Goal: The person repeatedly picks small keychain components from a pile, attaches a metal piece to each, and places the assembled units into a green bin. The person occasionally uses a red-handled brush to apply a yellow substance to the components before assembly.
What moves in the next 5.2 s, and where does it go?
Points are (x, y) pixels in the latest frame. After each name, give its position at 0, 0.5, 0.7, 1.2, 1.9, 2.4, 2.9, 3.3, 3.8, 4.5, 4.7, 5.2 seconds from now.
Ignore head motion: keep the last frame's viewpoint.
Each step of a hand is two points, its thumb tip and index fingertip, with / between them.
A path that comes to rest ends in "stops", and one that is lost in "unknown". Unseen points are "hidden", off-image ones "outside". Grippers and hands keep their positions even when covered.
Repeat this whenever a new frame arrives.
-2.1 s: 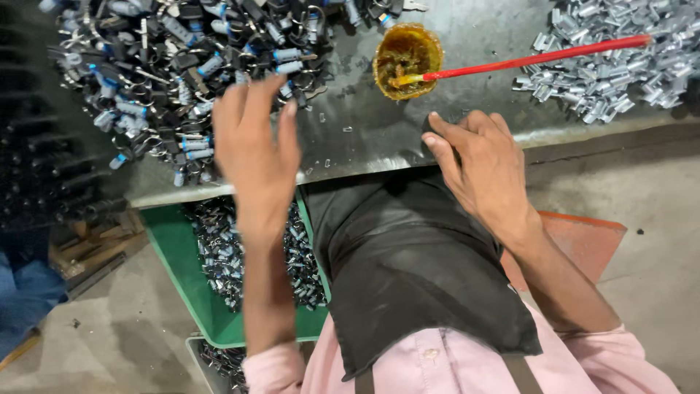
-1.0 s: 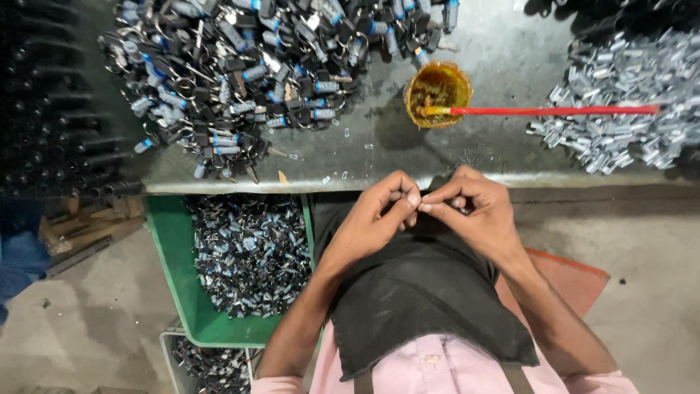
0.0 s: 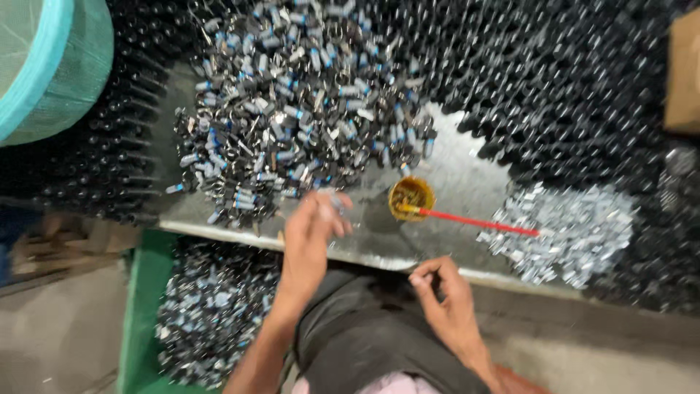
red-handled brush: (470, 221) (470, 221) (470, 221) (470, 221) (501, 242) (482, 224) stops
gray lock cylinder with keys: (330, 204) (400, 263) (400, 270) (389, 275) (376, 234) hidden hidden hidden hidden hidden hidden hidden
gray lock cylinder with keys: hidden hidden (330, 193) (330, 193) (330, 193) (330, 193) (300, 198) (323, 225) (348, 262) (363, 255) (373, 254) (418, 270)
left hand: (326, 206)/(343, 208) (396, 272)/(404, 260) (392, 278)/(400, 269) (378, 284)/(386, 272) (360, 235)/(375, 227) (318, 221)/(319, 205) (300, 202)/(302, 190) (318, 229)/(325, 218) (342, 266)/(350, 250) (357, 260)/(366, 246) (365, 257)/(376, 244) (401, 275)/(407, 262)
right hand: (414, 277)/(419, 276) (408, 277)/(415, 273) (407, 284)/(415, 280) (440, 278)/(467, 238) (506, 239)/(507, 237) (384, 263)/(386, 238) (382, 274)/(381, 262) (383, 274)/(386, 267) (393, 287)/(398, 280) (398, 280)/(409, 276) (409, 281)/(416, 275) (425, 286)/(435, 284)

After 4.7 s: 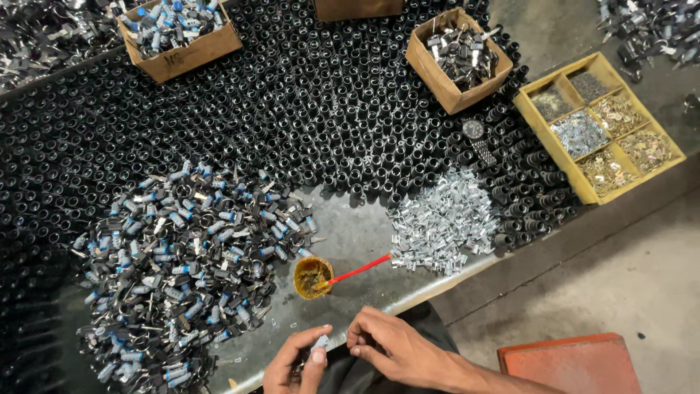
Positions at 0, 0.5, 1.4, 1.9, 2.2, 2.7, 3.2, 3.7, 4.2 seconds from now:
red-handled brush: (354, 273) (354, 273) (354, 273) (354, 273) (368, 274) (375, 273) (387, 260) stops
gray lock cylinder with keys: (319, 345) (348, 340) (334, 367) (322, 363) (305, 318) (294, 345) hidden hidden hidden
gray lock cylinder with keys: hidden hidden (219, 340) (219, 340) (219, 340) (219, 340) (219, 340) (225, 380) (308, 366)
left hand: (319, 350)/(323, 332) (347, 350)/(350, 333) (333, 375)/(340, 359) (322, 379)/(325, 361) (301, 329)/(309, 318) (284, 363)/(299, 339) (240, 389)/(233, 374) (239, 373)/(223, 369) (310, 373)/(317, 354)
right hand: (355, 351)/(358, 342) (360, 350)/(366, 343) (353, 369)/(352, 361) (369, 319)/(375, 275) (386, 266)/(387, 264) (382, 278)/(382, 274) (321, 346)/(310, 325) (340, 358)/(332, 350) (325, 370)/(326, 363)

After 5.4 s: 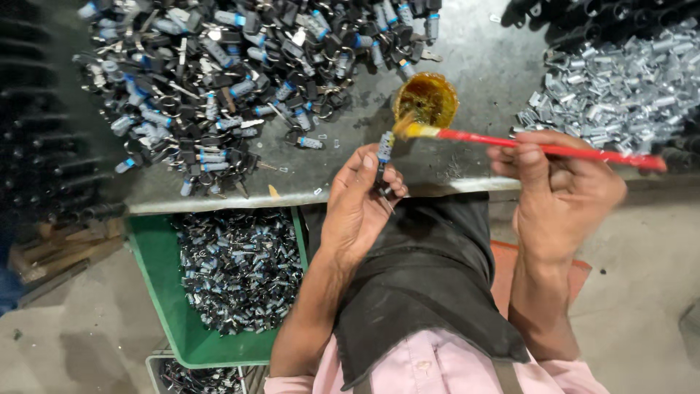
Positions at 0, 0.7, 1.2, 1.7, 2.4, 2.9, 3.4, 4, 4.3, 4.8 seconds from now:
red-handled brush: (534, 147) (526, 119) (526, 119) (526, 119) (541, 134) (444, 116) stops
gray lock cylinder with keys: (310, 142) (312, 142) (354, 205) (389, 211) (387, 147) (335, 237) hidden hidden hidden hidden
gray lock cylinder with keys: (303, 119) (303, 119) (303, 119) (303, 119) (303, 119) (303, 119) (335, 140) (371, 163) (386, 183) (385, 139)
left hand: (369, 158)/(385, 153) (307, 159)/(305, 140) (351, 210)/(357, 196) (384, 221)/(392, 208) (371, 153)/(384, 149) (332, 235)/(341, 217) (315, 114)/(291, 112) (380, 166)/(380, 156) (411, 190)/(421, 191) (383, 151)/(378, 142)
right hand: (528, 135)/(524, 135) (425, 184)/(426, 163) (401, 221)/(399, 212) (405, 219)/(409, 213) (530, 128)/(525, 125) (471, 163)/(472, 143) (417, 197)/(421, 160) (437, 181)/(437, 172) (439, 181)/(443, 178) (434, 170)/(438, 164)

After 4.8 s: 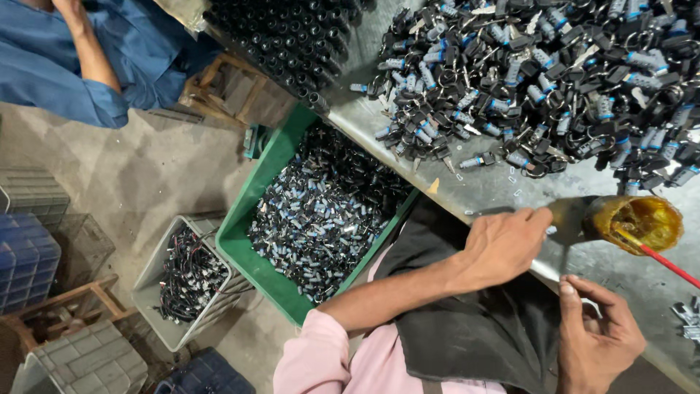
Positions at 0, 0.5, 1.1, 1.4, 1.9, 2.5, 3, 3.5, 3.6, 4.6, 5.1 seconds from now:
red-handled brush: (665, 262) (665, 262) (665, 262) (665, 262) (665, 262) (665, 262) (665, 262) (665, 262) (665, 262) outside outside
gray lock cylinder with keys: (548, 230) (531, 236) (548, 275) (537, 276) (552, 278) (547, 261) (534, 271) (530, 275) (528, 276) (561, 246) hidden
left hand: (538, 237)/(539, 227) (537, 244)/(543, 233) (549, 287)/(551, 274) (538, 287)/(538, 275) (548, 290)/(550, 276) (537, 266)/(547, 258) (521, 273)/(532, 269) (517, 274)/(529, 271) (518, 276)/(530, 273) (546, 244)/(561, 248) (404, 212)/(407, 199)
right hand: (567, 286)/(576, 284) (569, 283)/(574, 289) (571, 289)/(569, 300) (554, 288)/(562, 287) (556, 289)/(558, 287) (564, 281)/(573, 288) (539, 286)/(552, 282) (539, 292)/(551, 288) (538, 293)/(550, 292) outside (581, 315)/(596, 296)

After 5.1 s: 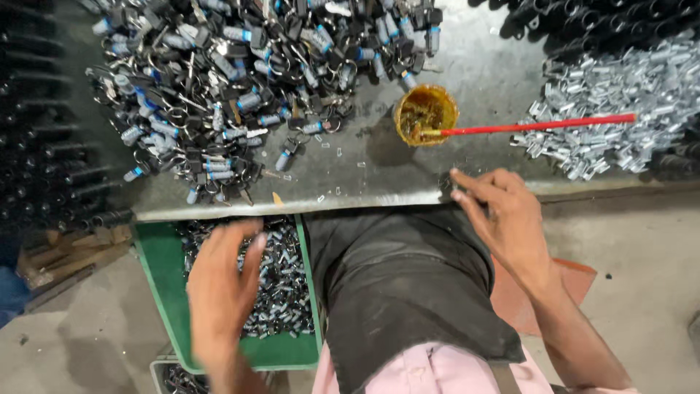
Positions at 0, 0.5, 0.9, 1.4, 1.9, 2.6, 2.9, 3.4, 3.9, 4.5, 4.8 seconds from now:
red-handled brush: (530, 126) (530, 126) (530, 126) (530, 126) (530, 126) (530, 126) (539, 146) (525, 151) (496, 128) stops
gray lock cylinder with keys: (284, 159) (269, 165) (366, 209) (380, 214) (386, 215) (381, 201) (384, 157) (384, 163) (324, 228) hidden hidden
gray lock cylinder with keys: (313, 128) (313, 128) (313, 128) (313, 128) (313, 128) (313, 128) (313, 128) (313, 128) (313, 128) (313, 128) (287, 166)
left hand: (262, 241)/(256, 228) (272, 168)/(257, 166) (362, 218)/(369, 204) (366, 213)/(386, 202) (368, 216)/(386, 209) (375, 217)/(380, 201) (371, 166)/(383, 160) (368, 172)/(383, 165) (315, 232)/(335, 204) (321, 137)/(306, 122) (287, 162)/(293, 156)
right hand: (456, 196)/(453, 173) (412, 210)/(422, 173) (427, 217)/(424, 209) (401, 222)/(404, 214) (402, 222)/(406, 213) (478, 158)/(508, 121) (526, 143)/(522, 138) (554, 146)/(543, 146) (471, 165)/(469, 153) (372, 206)/(374, 176) (381, 208)/(377, 195)

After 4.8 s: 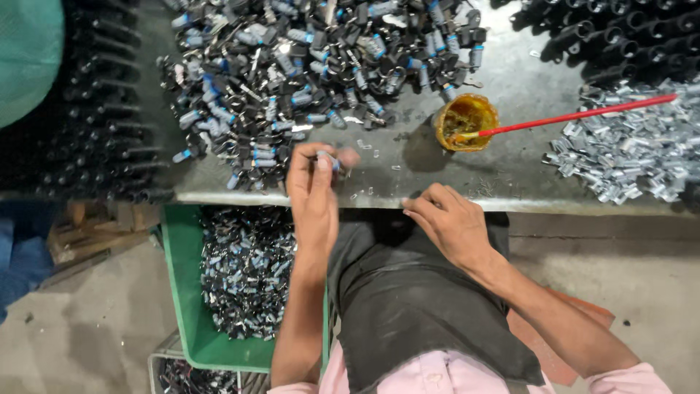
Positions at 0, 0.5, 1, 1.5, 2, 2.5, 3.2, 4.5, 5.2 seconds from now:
red-handled brush: (565, 117) (565, 117) (565, 117) (565, 117) (571, 136) (566, 158) (568, 123) stops
gray lock cylinder with keys: (328, 162) (387, 210) (414, 212) (419, 224) (425, 165) (421, 214) hidden hidden hidden
gray lock cylinder with keys: hidden hidden hidden hidden hidden hidden (365, 153) (409, 215) (415, 227)
left hand: (329, 159)/(334, 154) (382, 187)/(400, 205) (409, 222)/(417, 205) (410, 226)/(427, 215) (412, 173)/(422, 168) (415, 223)/(410, 220) (352, 160)/(355, 146) (402, 224)/(412, 209) (403, 232)/(418, 216)
right hand: (408, 216)/(406, 202) (437, 221)/(441, 214) (426, 223)/(432, 216) (430, 235)/(444, 213) (557, 141)/(558, 135) (576, 152)/(577, 152) (501, 201)/(502, 183) (418, 226)/(425, 222) (446, 235)/(462, 191)

